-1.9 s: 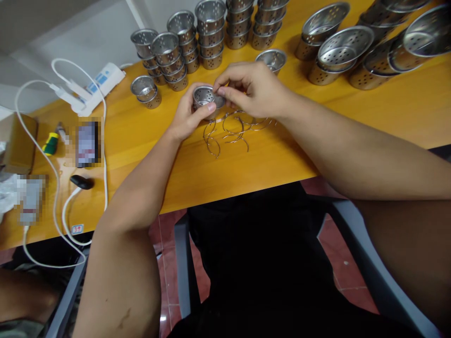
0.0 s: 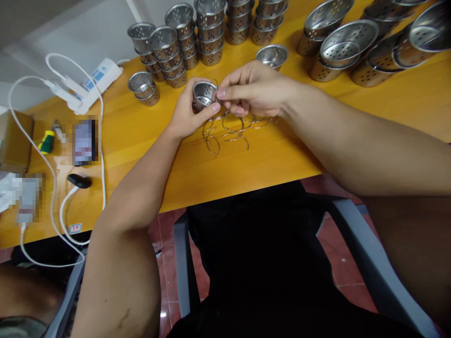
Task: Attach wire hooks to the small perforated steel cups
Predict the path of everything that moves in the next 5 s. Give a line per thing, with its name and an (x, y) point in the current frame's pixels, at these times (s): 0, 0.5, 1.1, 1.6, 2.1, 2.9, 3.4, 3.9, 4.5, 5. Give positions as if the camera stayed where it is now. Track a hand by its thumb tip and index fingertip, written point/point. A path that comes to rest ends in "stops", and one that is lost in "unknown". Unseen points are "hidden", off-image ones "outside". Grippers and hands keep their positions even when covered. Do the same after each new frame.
curved wire hook: (215, 92) (212, 96) (211, 100) (212, 102) (209, 98) (207, 97) (206, 94) stops
left hand: (219, 109)/(211, 86) (221, 112)/(213, 89) (223, 115)/(215, 94) (221, 118)/(218, 91) (224, 119)/(214, 88) (222, 117)/(212, 88) (220, 112)/(208, 80) (220, 106)/(206, 78) stops
right hand: (213, 98)/(219, 102) (212, 102)/(218, 102) (214, 107)/(219, 105) (218, 115)/(221, 110) (211, 106)/(218, 99) (206, 108)/(214, 101) (222, 82)/(213, 78) (222, 87)/(215, 93) (222, 97)/(215, 95) (217, 106)/(207, 92)

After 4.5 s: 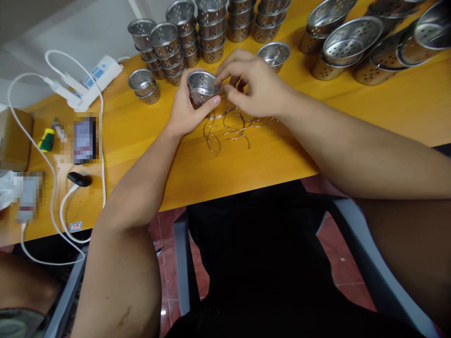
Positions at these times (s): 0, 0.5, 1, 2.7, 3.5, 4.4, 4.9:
small perforated steel cup: (202, 88) (202, 87) (204, 88) (286, 40) (300, 35) stops
small perforated steel cup: (273, 55) (273, 55) (273, 55) (278, 62) (292, 58) stops
small perforated steel cup: (142, 82) (142, 82) (142, 82) (142, 82) hidden (193, 85) (196, 85)
curved wire hook: hidden hidden hidden hidden hidden (229, 88) (232, 73)
right hand: (223, 95)/(216, 93) (217, 104)/(207, 90) (210, 115)/(207, 100) (278, 61)/(283, 49) (231, 116)/(236, 104) (234, 98)/(226, 90) (224, 69)/(228, 69)

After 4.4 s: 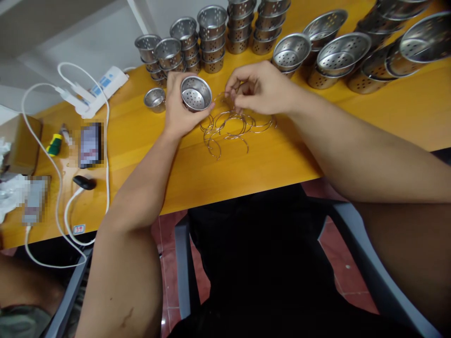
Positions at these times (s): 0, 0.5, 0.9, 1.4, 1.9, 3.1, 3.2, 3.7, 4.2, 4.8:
small perforated steel cup: (196, 94) (199, 94) (201, 94) (209, 92) (210, 96) (211, 103) (211, 102) (210, 101) (207, 97) (210, 95)
curved wire hook: (230, 97) (232, 83) (231, 76) (226, 79) (225, 84) (214, 104) (213, 103) (212, 103) (209, 100) hidden
left hand: (216, 108)/(196, 80) (217, 111)/(197, 80) (219, 112)/(201, 79) (222, 112)/(207, 76) (226, 116)/(210, 80) (224, 121)/(216, 91) (225, 120)/(216, 91) (225, 116)/(217, 91) (222, 111)/(209, 84) (224, 114)/(210, 78)
right hand: (234, 105)/(227, 99) (224, 80)/(229, 80) (228, 74)/(228, 78) (228, 82)/(226, 82) (225, 87)/(222, 87) (217, 106)/(224, 97) (216, 108)/(225, 98) (209, 111)/(223, 100) (211, 102)/(218, 89) (212, 119)/(206, 100)

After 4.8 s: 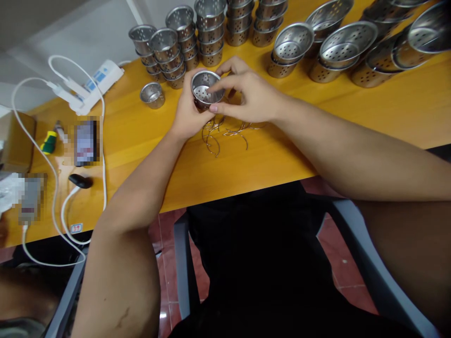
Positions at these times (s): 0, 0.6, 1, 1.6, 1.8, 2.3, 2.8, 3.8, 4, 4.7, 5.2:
small perforated steel cup: (207, 89) (242, 75) (259, 68) (263, 67) stops
small perforated steel cup: (152, 95) (152, 95) (152, 95) (156, 89) (158, 86) (187, 81) (191, 83) (190, 88) (191, 89) (200, 93) (208, 96)
curved wire hook: hidden hidden hidden hidden hidden (225, 118) (222, 93) (221, 78) (226, 73) (224, 75) (220, 86)
left hand: (223, 109)/(207, 72) (219, 106)/(203, 66) (192, 89)/(174, 57) (202, 120)/(177, 104) (190, 87)/(164, 79) (203, 97)/(179, 62) (204, 94)/(182, 63) (207, 100)/(191, 74) (210, 100)/(193, 76) unknown

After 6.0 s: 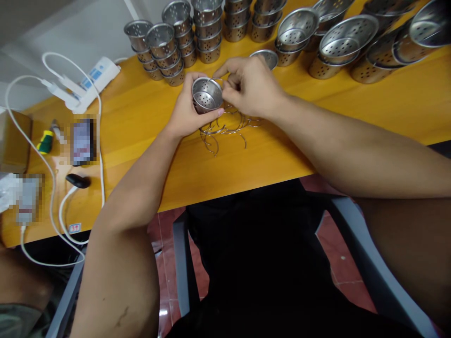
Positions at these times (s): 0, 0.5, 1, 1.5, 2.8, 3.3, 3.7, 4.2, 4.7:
small perforated steel cup: (207, 95) (207, 94) (203, 97) (204, 99) (206, 98) (202, 94) (199, 90) (201, 93) (203, 95)
curved wire hook: (220, 84) (217, 86) (208, 98) (214, 98) (206, 101) (204, 96) (202, 95) hidden hidden
left hand: (223, 115)/(208, 82) (227, 114)/(208, 81) (221, 109)/(210, 90) (220, 109)/(212, 91) (224, 117)/(212, 91) (222, 109)/(206, 81) (222, 106)/(204, 79) (222, 108)/(205, 81) (221, 112)/(205, 83)
right hand: (222, 93)/(216, 88) (218, 97)/(212, 84) (214, 103)/(216, 97) (219, 106)/(221, 100) (207, 111)/(217, 100) (213, 94)/(209, 79) (211, 96)/(211, 93) (212, 111)/(210, 96) (212, 114)/(210, 105)

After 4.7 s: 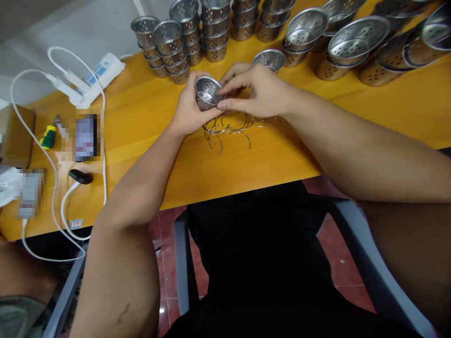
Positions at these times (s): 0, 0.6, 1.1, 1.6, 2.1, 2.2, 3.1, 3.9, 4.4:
small perforated steel cup: (209, 93) (210, 90) (228, 64) (239, 75) (241, 63) (241, 63) (241, 63) (240, 62) (242, 75)
left hand: (226, 111)/(211, 81) (227, 112)/(211, 74) (221, 101)/(210, 69) (221, 98)/(211, 76) (221, 99)/(214, 80) (221, 99)/(214, 81) (201, 101)/(191, 74) (207, 94)/(183, 66) (206, 100)/(189, 72)
right hand: (217, 112)/(216, 104) (211, 115)/(212, 105) (236, 69)/(236, 69) (233, 88)/(237, 81) (216, 108)/(216, 90) (217, 110)/(216, 89) (222, 117)/(216, 102) (228, 86)/(227, 69) (239, 90)/(241, 82)

